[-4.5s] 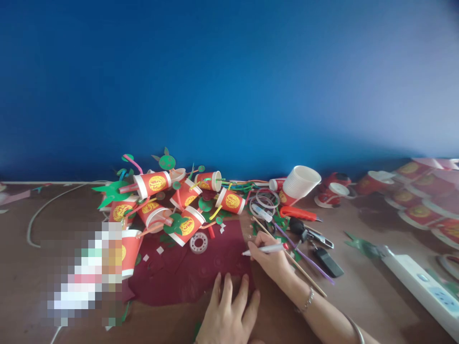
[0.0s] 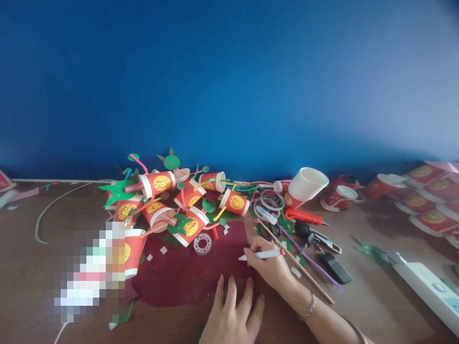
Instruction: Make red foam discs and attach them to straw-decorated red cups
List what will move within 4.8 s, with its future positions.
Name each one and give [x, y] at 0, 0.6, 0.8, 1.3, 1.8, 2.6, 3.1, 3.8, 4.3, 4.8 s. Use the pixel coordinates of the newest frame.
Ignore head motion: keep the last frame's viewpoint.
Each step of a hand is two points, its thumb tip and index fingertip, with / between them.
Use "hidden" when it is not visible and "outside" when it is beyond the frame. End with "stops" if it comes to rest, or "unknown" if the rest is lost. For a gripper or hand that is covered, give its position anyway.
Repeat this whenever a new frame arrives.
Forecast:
white marker with red end: [262, 255] [262, 255] [262, 255] [261, 254] [261, 255] [267, 248] [271, 247] [269, 248] [274, 245] [263, 252]
left hand: [250, 319]/[263, 296] outside/[262, 295] outside/[263, 295] [255, 324]/[263, 296] [253, 322]/[263, 295] [263, 341]/[264, 296] outside/[264, 296] outside/[263, 296] outside/[263, 296] outside/[264, 296]
right hand: [246, 250]/[253, 259] [246, 251]/[253, 260] [247, 250]/[253, 259] [245, 249]/[253, 259] [245, 250]/[253, 259] [250, 241]/[260, 252] [254, 239]/[263, 251] [254, 241]/[262, 251] [260, 234]/[264, 248] [248, 245]/[257, 255]

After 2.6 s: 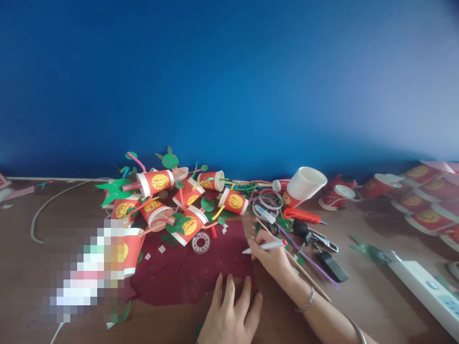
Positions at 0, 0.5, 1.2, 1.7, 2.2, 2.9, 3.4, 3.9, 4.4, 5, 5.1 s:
white marker with red end: [265, 247] [269, 246] [267, 247] [272, 244] [261, 250] [260, 248] [259, 251] [266, 248] [263, 255] stops
left hand: [260, 339]/[262, 294] outside/[262, 294] outside/[261, 294] outside/[261, 294] stops
right hand: [249, 240]/[258, 251] [252, 238]/[261, 249] [252, 240]/[260, 250] [258, 233]/[262, 247] [246, 244]/[255, 254] [245, 243]/[253, 253] [243, 245]/[251, 255] [252, 238]/[254, 246] [247, 248]/[256, 258] stops

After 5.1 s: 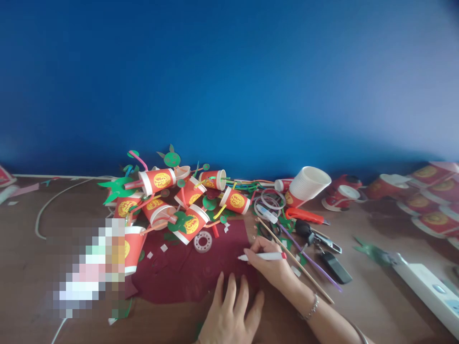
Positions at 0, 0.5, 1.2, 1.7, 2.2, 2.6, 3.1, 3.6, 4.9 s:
white marker with red end: [263, 256] [261, 255] [276, 248] [270, 250] [268, 253] [269, 250] [271, 249] [272, 251] [261, 256]
left hand: outside/[263, 292] [262, 342]/[263, 292] [259, 335]/[263, 292] outside/[264, 292] outside/[263, 292] outside/[263, 292] outside/[263, 292] outside/[262, 292] [257, 321]/[263, 292]
right hand: [246, 250]/[255, 259] [245, 249]/[254, 258] [259, 238]/[267, 252] [254, 242]/[262, 254] [253, 246]/[261, 257] [253, 242]/[262, 253] [256, 242]/[264, 254] [259, 245]/[266, 255] [246, 250]/[254, 258]

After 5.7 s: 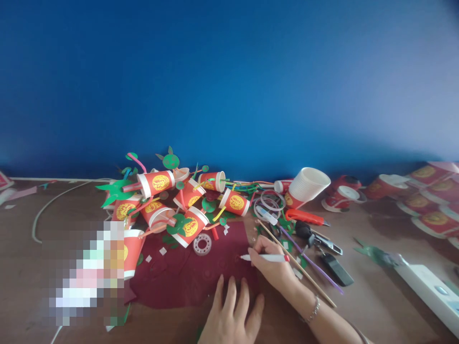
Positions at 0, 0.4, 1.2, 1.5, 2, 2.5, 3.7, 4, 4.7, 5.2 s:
white marker with red end: [265, 258] [266, 258] [261, 258] [272, 250] [269, 254] [249, 255] stops
left hand: [252, 321]/[262, 295] [254, 323]/[262, 295] outside/[262, 295] [257, 327]/[263, 296] [251, 315]/[259, 294] [251, 310]/[259, 290] [249, 312]/[258, 291] [249, 311]/[259, 291] [249, 313]/[258, 292] [249, 314]/[258, 292]
right hand: [249, 249]/[258, 259] [251, 251]/[259, 262] [245, 251]/[254, 262] [256, 238]/[259, 249] [250, 243]/[254, 254] [233, 250]/[242, 258] stops

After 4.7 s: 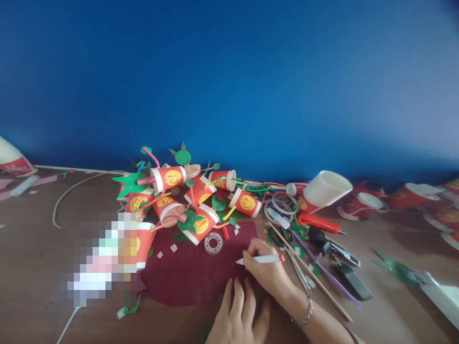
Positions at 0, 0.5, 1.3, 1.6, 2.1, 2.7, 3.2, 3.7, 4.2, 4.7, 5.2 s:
white marker with red end: [260, 259] [260, 259] [258, 260] [258, 260] [261, 258] [252, 267] [249, 268] [250, 270] [250, 271] stops
left hand: [257, 317]/[268, 297] [257, 318]/[268, 297] [258, 318]/[267, 296] [260, 318]/[268, 296] [263, 318]/[268, 295] [263, 320]/[267, 298] [264, 319]/[265, 299] [266, 323]/[264, 299] [266, 324]/[264, 302] [266, 320]/[265, 302] [265, 320]/[264, 301]
right hand: [245, 253]/[255, 262] [245, 253]/[253, 263] [242, 254]/[251, 262] [242, 254]/[251, 263] [243, 252]/[253, 264] [234, 263]/[239, 267] [233, 264]/[239, 271] [235, 264]/[240, 270] [234, 268]/[240, 274] [233, 266]/[238, 272] [231, 268]/[236, 274]

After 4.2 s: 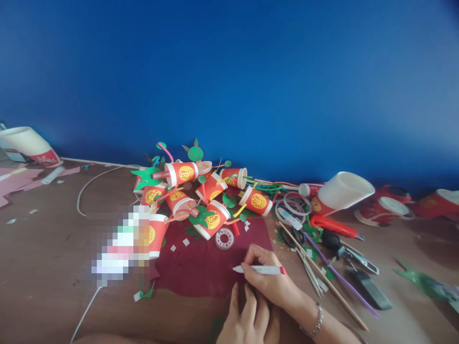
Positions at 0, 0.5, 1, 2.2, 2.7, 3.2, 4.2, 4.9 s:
white marker with red end: [259, 269] [257, 268] [256, 270] [293, 237] [288, 238] [288, 237] [273, 227] [271, 231]
red marker cap: [236, 229] [236, 229] [236, 229] hidden [243, 220] [266, 235] [256, 214] [256, 216]
left hand: [274, 322]/[273, 300] [274, 318]/[274, 300] [274, 318]/[273, 300] [239, 240]/[240, 239] [248, 224]/[252, 220] [268, 234]/[264, 238] [260, 278]/[264, 272] [280, 280]/[280, 280]
right hand: [244, 265]/[250, 271] [243, 262]/[248, 269] [240, 265]/[245, 270] [290, 233]/[283, 230] [292, 233]/[291, 242] [293, 230]/[288, 237] [282, 227]/[278, 215] [308, 252]/[292, 232]

